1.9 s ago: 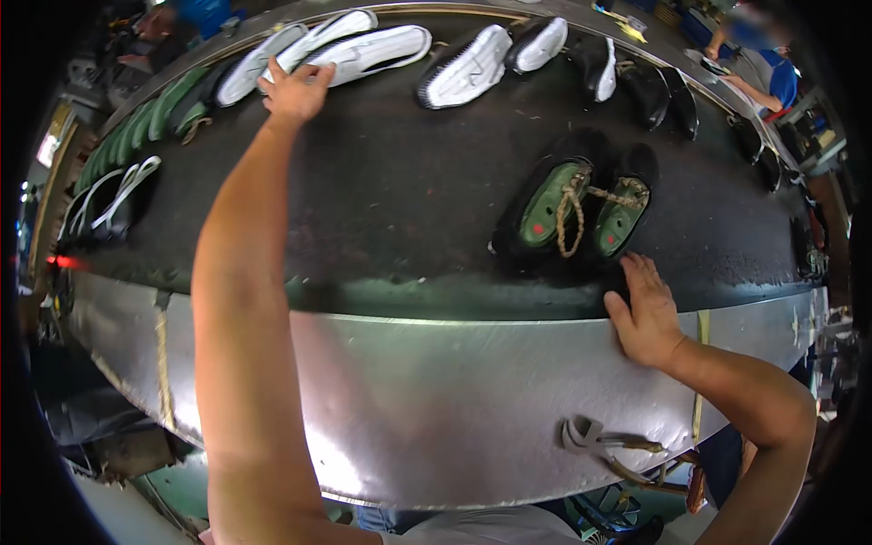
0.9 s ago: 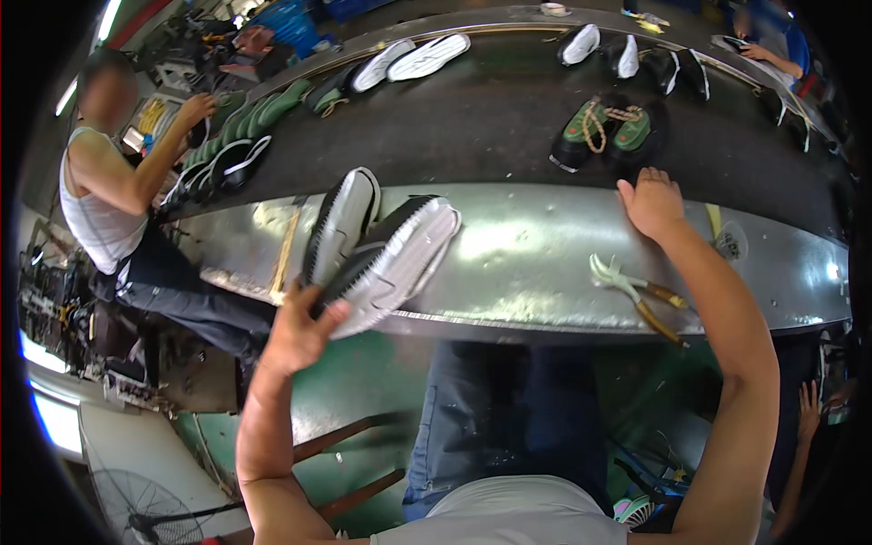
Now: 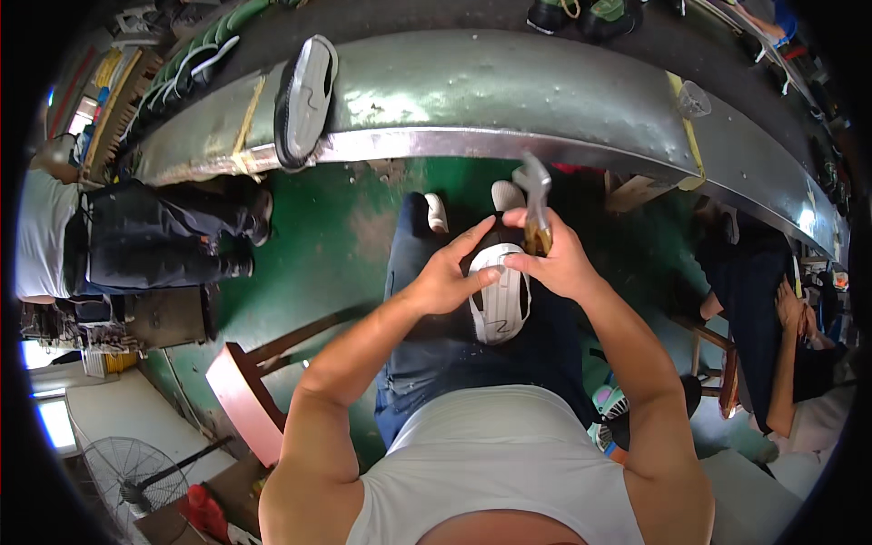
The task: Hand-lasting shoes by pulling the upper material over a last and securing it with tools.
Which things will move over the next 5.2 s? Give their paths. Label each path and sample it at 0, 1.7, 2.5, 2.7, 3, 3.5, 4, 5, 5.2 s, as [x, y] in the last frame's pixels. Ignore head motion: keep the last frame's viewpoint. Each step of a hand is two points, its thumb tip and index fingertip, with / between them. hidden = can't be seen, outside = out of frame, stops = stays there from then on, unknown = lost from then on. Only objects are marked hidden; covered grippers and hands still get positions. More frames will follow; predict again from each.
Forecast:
black shoe with white insole on a green last: [499, 292] [482, 284] [491, 281] [495, 285] [500, 286] [508, 285] [518, 284] [505, 276] [510, 277]
metal lasting pliers with brown handles: [537, 207] [509, 260] [540, 244] [532, 259] [538, 260] [543, 274] [533, 311] [544, 262] [532, 271]
left hand: [493, 270]/[485, 216] [471, 236]/[483, 217] [482, 270]/[474, 252] [474, 289]/[474, 254] [481, 303]/[487, 253] [489, 304]/[493, 256] [501, 318]/[482, 274] [497, 296]/[509, 263] [492, 313]/[487, 263]
right hand: [512, 253]/[521, 212] [513, 286]/[521, 277] [517, 279]/[538, 274] [516, 292]/[532, 283] [530, 290]/[535, 279] [539, 283]/[539, 285] [559, 323]/[550, 298] [554, 288]/[560, 287] [541, 283]/[548, 284]

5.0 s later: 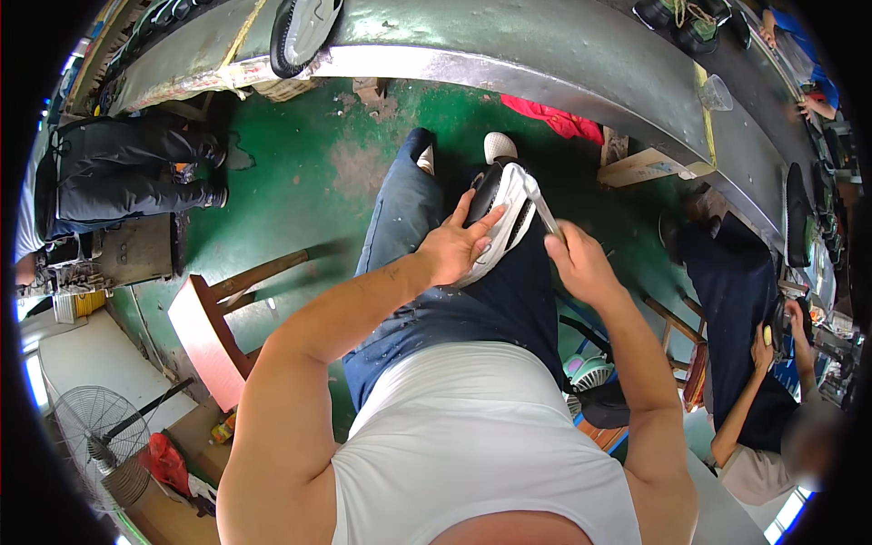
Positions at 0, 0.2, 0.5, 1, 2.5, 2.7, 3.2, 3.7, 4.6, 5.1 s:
black shoe with white insole on a green last: [496, 222] [501, 223] [495, 209] [470, 247] [496, 256] [499, 254] [499, 253] [481, 256] stops
metal lasting pliers with brown handles: [544, 211] [526, 219] [558, 241] [564, 242] [517, 274] [517, 267] [532, 262] [508, 248] [526, 253] [523, 217]
left hand: [484, 241]/[502, 209] [477, 259]/[480, 204] [463, 244]/[466, 176] [510, 205]/[498, 179] [481, 251]/[478, 242] [482, 269]/[478, 240] [486, 271]/[477, 238] [463, 214]/[488, 230] [490, 206]/[489, 211] [501, 221]/[492, 218]
right hand: [548, 240]/[553, 242] [532, 235]/[539, 237] [549, 265]/[544, 258] [555, 273]/[554, 266] [527, 305]/[514, 300] [527, 291]/[528, 277] [539, 284]/[544, 277] [520, 268]/[531, 272] [534, 267]/[526, 282] [532, 232]/[542, 253]

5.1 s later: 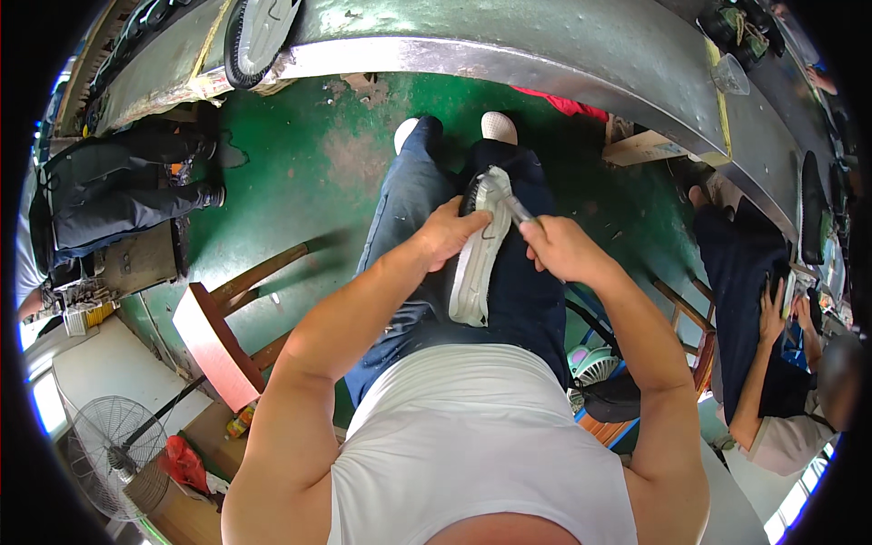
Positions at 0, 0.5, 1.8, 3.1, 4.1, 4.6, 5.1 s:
black shoe with white insole on a green last: [480, 247] [481, 249] [482, 238] [536, 97] [483, 82] [473, 85] [474, 222]
metal lasting pliers with brown handles: [516, 210] [501, 276] [529, 251] [510, 305] stops
left hand: [493, 214]/[485, 208] [495, 220]/[489, 210] [479, 270]/[450, 220] [484, 41]/[517, 6] [436, 22]/[466, 31] [415, 64]/[455, 54] [446, 183]/[463, 185]
right hand: [526, 226]/[538, 247] [529, 294]/[532, 275] [526, 291]/[534, 292] [503, 184]/[598, 44] [527, 88]/[482, 68] [516, 110]/[473, 95] [493, 186]/[459, 200]

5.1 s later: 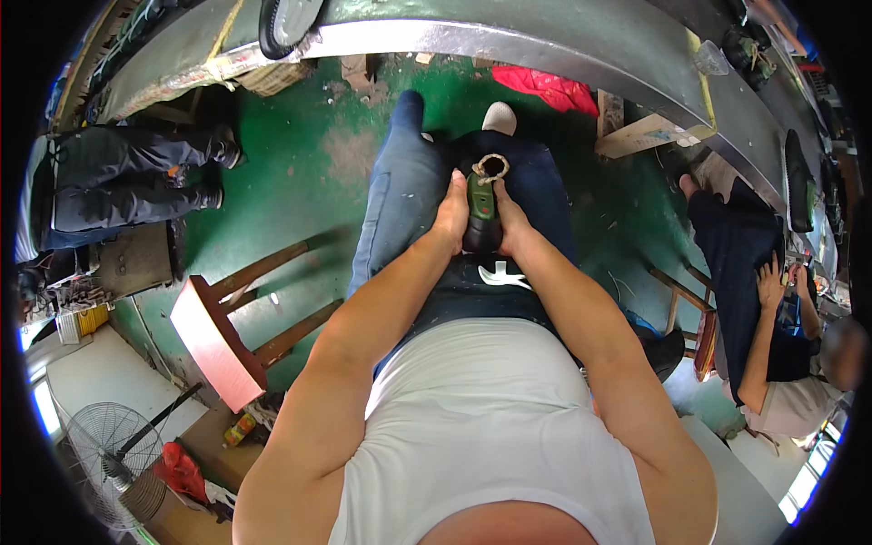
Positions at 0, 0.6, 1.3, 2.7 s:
black shoe with white insole on a green last: [482, 207] [505, 199] [514, 194] [461, 128]
left hand: [456, 168]/[469, 173] [484, 159]/[498, 166] [489, 149]/[507, 164] [457, 84]/[411, 62]
right hand: [500, 172]/[467, 186] [525, 182]/[499, 189] [496, 234]/[515, 155] [535, 291]/[538, 255]

